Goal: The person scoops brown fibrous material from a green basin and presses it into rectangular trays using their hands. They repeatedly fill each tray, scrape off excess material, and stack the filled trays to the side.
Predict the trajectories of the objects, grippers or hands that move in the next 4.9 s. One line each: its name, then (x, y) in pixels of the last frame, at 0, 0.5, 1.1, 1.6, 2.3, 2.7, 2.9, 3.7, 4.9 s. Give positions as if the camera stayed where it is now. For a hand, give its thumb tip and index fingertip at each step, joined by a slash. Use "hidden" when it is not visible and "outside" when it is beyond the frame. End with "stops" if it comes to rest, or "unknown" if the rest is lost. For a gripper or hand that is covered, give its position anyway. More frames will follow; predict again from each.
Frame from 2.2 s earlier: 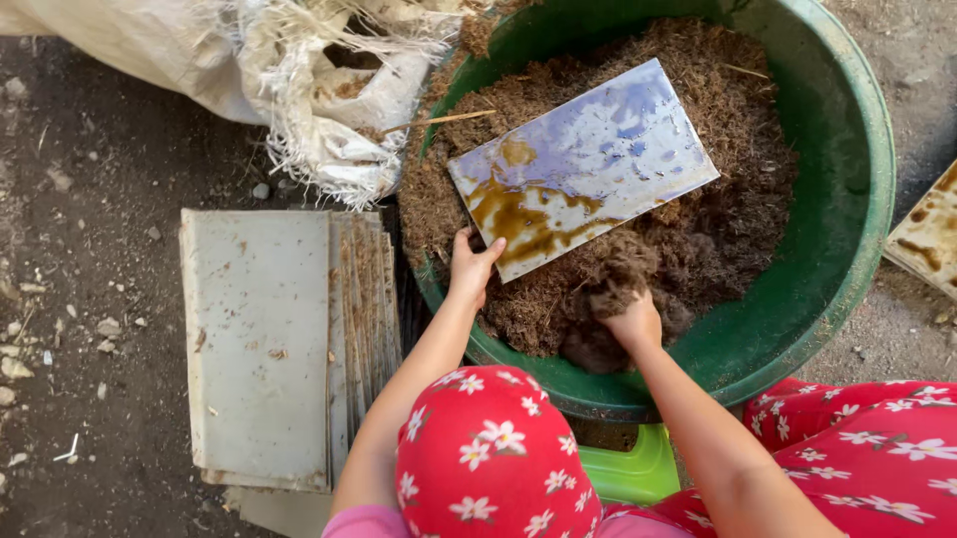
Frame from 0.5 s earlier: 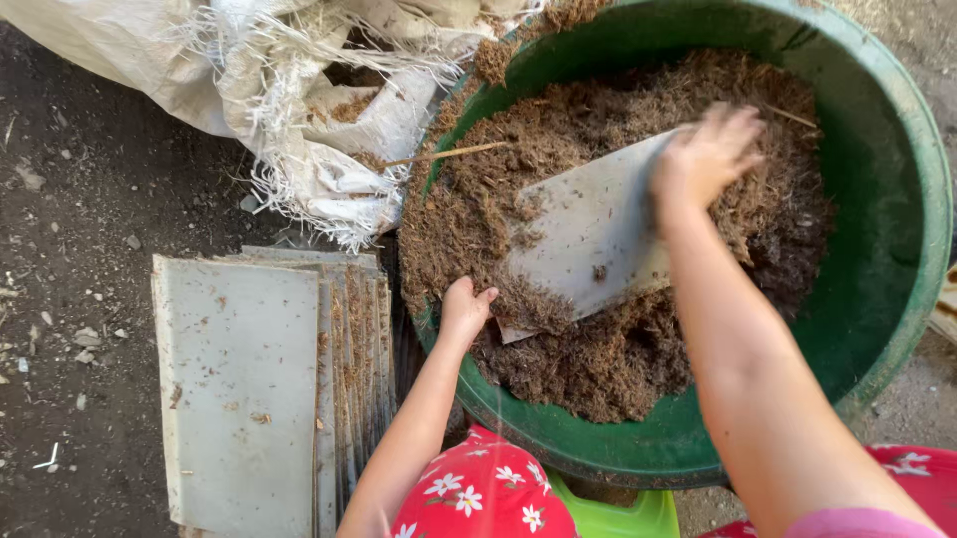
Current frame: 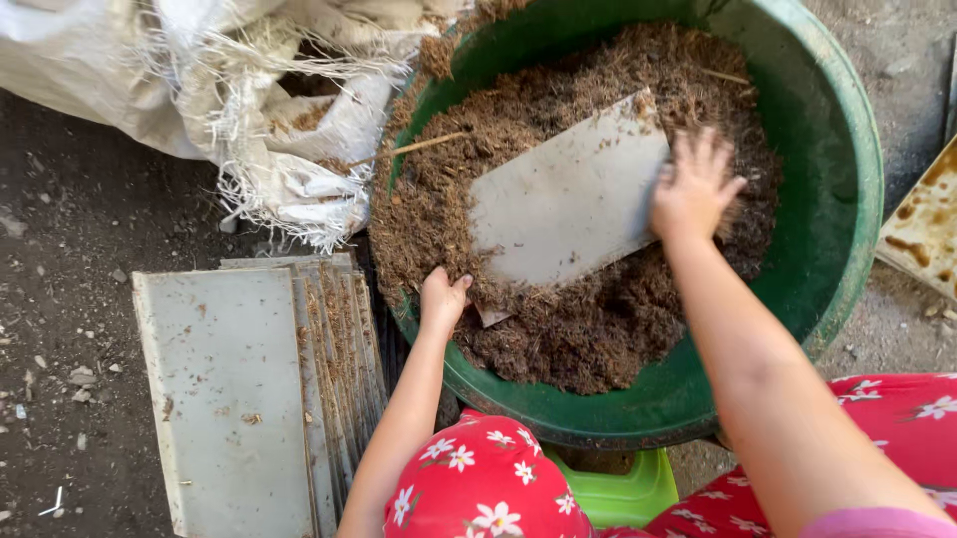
rectangular grey tray sheet: (568, 202) (573, 190) (577, 181) (577, 201) (600, 195) (600, 192) (601, 193) (572, 210) (567, 168)
handful of brown fibrous material: (697, 179) (610, 300) (531, 240) (690, 194) (500, 196) (455, 165) (457, 153) (675, 126) hidden
left hand: (469, 276)/(447, 271) (469, 261)/(465, 257) (487, 261)/(480, 249) (473, 285)/(461, 271) (504, 300)/(495, 287) (504, 300)/(491, 284) (504, 299)/(490, 283) (497, 307)/(485, 295) (466, 176)/(457, 164)
right hand: (665, 172)/(678, 141) (582, 313)/(616, 275) (505, 275)/(522, 223) (656, 199)/(676, 171) (499, 232)/(483, 199) (465, 214)/(432, 176) (457, 192)/(442, 155) (636, 127)/(659, 92) (535, 343)/(583, 290)

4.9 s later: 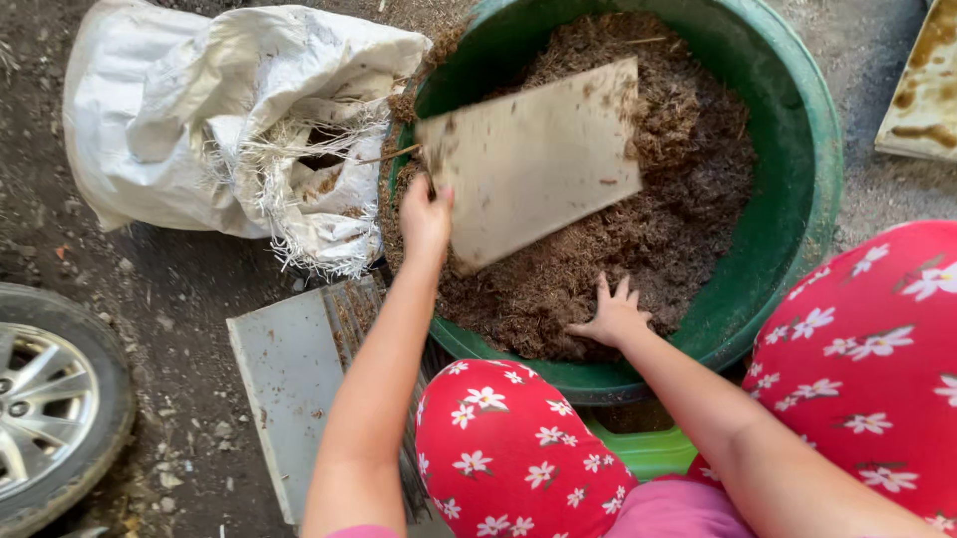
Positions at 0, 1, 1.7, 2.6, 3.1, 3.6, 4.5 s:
rectangular grey tray sheet: (535, 161) (548, 201) (567, 199) (565, 215) (564, 204) (580, 187) (575, 185)
handful of brown fibrous material: hidden (652, 244) (581, 224) (648, 102) (624, 198) (473, 224) (562, 233)
left hand: (451, 192)/(444, 185) (468, 282)/(460, 274) (502, 296)/(503, 316) (512, 293)/(494, 296) (505, 290)/(490, 293) (508, 285)/(504, 276) (530, 302)/(531, 291)
right hand: (568, 329)/(606, 271) (627, 268)/(668, 228) (567, 249)/(556, 228) (610, 103)/(618, 84) (592, 214)/(604, 178) (484, 246)/(454, 226) (586, 253)/(540, 258)

